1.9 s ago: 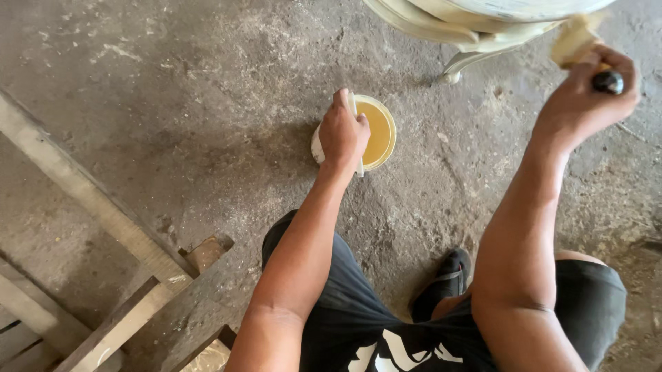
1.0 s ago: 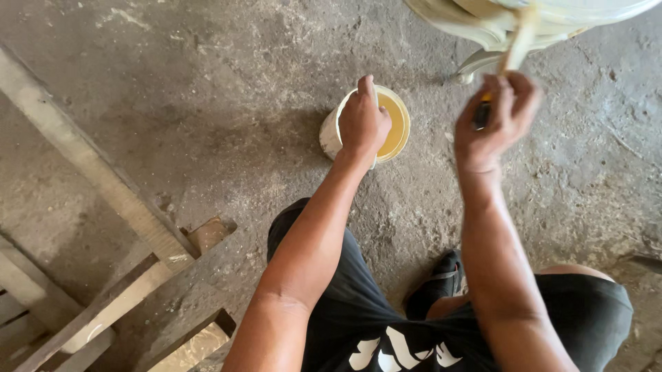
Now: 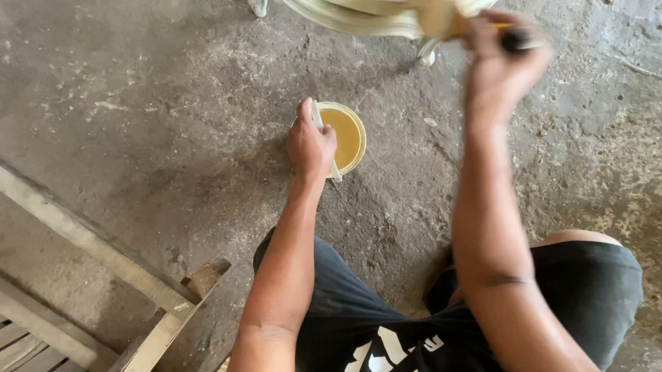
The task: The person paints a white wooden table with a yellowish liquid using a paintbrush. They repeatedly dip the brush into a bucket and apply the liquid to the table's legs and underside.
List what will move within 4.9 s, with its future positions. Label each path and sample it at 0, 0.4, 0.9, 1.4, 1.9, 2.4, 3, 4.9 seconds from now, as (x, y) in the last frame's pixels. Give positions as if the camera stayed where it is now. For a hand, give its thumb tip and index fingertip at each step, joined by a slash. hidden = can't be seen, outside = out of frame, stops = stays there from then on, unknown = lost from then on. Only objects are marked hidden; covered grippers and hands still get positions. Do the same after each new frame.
paintbrush with yellow and black handle: (468, 26) (406, 55) (464, 39) (469, 40) (432, 71) (444, 73) (409, 64) hidden
left hand: (325, 126)/(307, 98) (326, 124)/(308, 96) (327, 124)/(308, 96) (325, 125)/(306, 99) (346, 120)/(332, 105) (445, 72)/(438, 64) (409, 64)/(406, 62) unknown
right hand: (485, 21)/(482, 16) (415, 61)/(416, 58) (485, 41)/(485, 36) (481, 47)/(481, 48) (425, 92)/(424, 85) (464, 97)/(467, 75) (492, 91)/(486, 79) (492, 99)/(484, 89)

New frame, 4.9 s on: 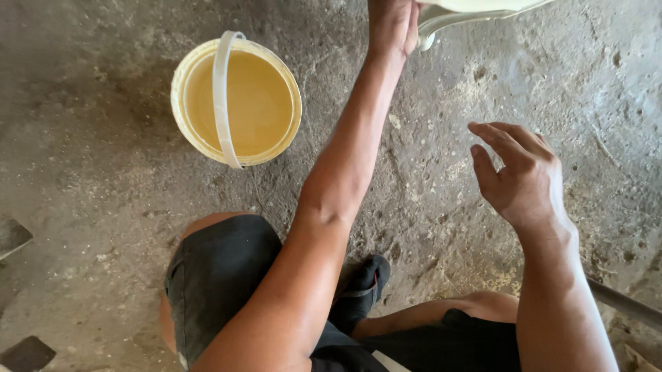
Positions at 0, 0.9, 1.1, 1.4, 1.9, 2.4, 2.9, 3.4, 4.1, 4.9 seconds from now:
paintbrush with yellow and black handle: hidden (413, 61) (420, 83) (426, 71) (445, 55) (483, 73) (508, 74) (448, 70) (226, 101) (360, 136)
small plastic paint bucket: (237, 102) (237, 102) (237, 102) (237, 102) (237, 102) (237, 102) (237, 102) (237, 102) (251, 96) (244, 101)
right hand: (477, 146)/(474, 128) (422, 87)/(428, 68) (418, 86)/(414, 80) (420, 78)/(426, 72) (449, 59)/(452, 53) (487, 94)/(490, 85) (503, 100)/(508, 89) (448, 72)/(450, 68) (224, 104)/(229, 97) (382, 137)/(383, 134)

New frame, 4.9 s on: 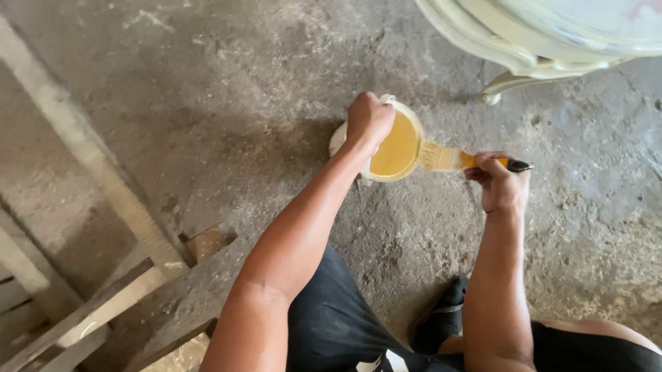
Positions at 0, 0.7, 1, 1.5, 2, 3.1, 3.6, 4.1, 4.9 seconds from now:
paintbrush with yellow and black handle: (465, 160) (554, 143) outside outside outside outside outside outside outside
small plastic paint bucket: (381, 142) (398, 141) (423, 160) outside outside outside outside outside outside
left hand: (385, 107)/(384, 116) (420, 128)/(410, 138) (450, 143)/(437, 161) outside outside outside outside outside outside
right hand: (484, 160)/(484, 158) (590, 160)/(582, 150) outside outside outside outside outside outside outside

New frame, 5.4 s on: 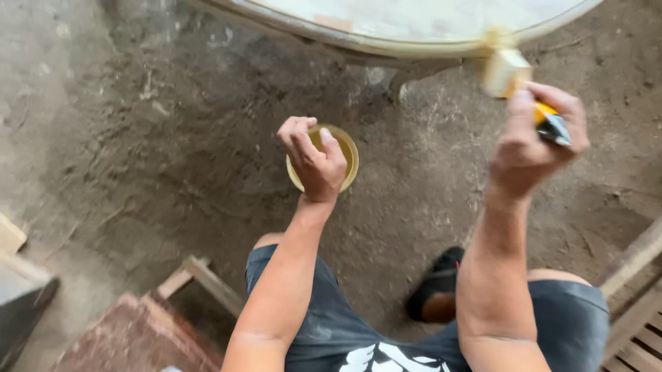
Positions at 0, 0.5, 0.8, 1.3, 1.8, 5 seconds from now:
paintbrush with yellow and black handle: (517, 87) (308, 95) (515, 128) (442, 115) (403, 119) hidden
left hand: (319, 130)/(307, 119) (300, 128)/(286, 125) (318, 136)/(311, 132) (319, 141)/(314, 136) (332, 145)/(330, 141) (336, 154)/(337, 156)
right hand: (520, 91)/(520, 90) (316, 111)/(315, 104) (499, 132)/(505, 126) (437, 123)/(439, 120) (398, 140)/(396, 133) unknown

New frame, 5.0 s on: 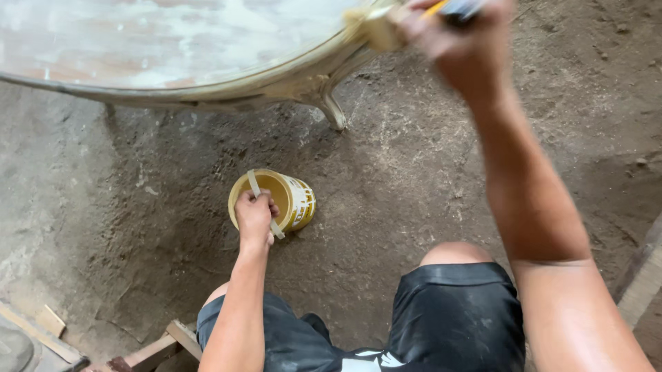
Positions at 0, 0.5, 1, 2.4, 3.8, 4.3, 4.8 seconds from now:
paintbrush with yellow and black handle: hidden (434, 34) (427, 29) (339, 117) (379, 168) (345, 117) (340, 123)
small plastic paint bucket: (272, 203) (292, 192) (320, 185) (315, 185) (310, 186) (312, 187) (290, 203)
left hand: (263, 189)/(265, 191) (266, 183)/(269, 190) (294, 179)/(304, 182) (302, 193)/(295, 194) (293, 186)/(288, 183) (301, 181)/(308, 182) (294, 187)/(298, 197)

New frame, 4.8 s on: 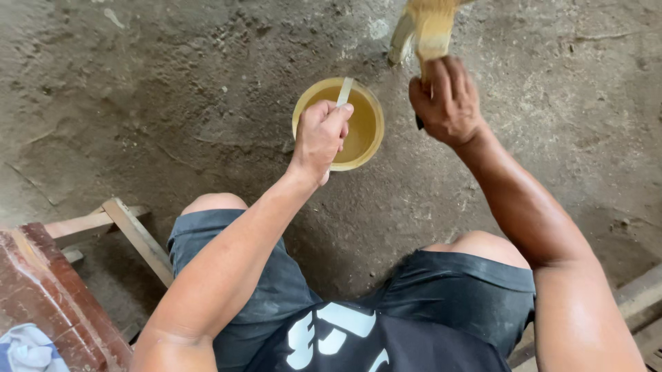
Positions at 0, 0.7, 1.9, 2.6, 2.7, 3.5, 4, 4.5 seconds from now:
paintbrush with yellow and black handle: (431, 52) (404, 55) (393, 38) (396, 49) (397, 51) (426, 44) (421, 38) (425, 61)
small plastic paint bucket: (338, 124) (319, 110) (313, 107) (308, 108) (308, 108) (307, 107) (304, 105) (317, 109)
left hand: (347, 106)/(345, 120) (321, 92)/(320, 110) (319, 88)/(315, 106) (308, 85)/(312, 100) (313, 88)/(314, 103) (322, 84)/(318, 101) (321, 82)/(316, 97) (328, 86)/(323, 102)
right hand: (423, 78)/(419, 72) (396, 82)/(397, 70) (366, 52)/(380, 41) (387, 79)/(386, 78) (389, 75)/(387, 71) (417, 68)/(415, 60) (400, 74)/(402, 63) (422, 82)/(416, 76)

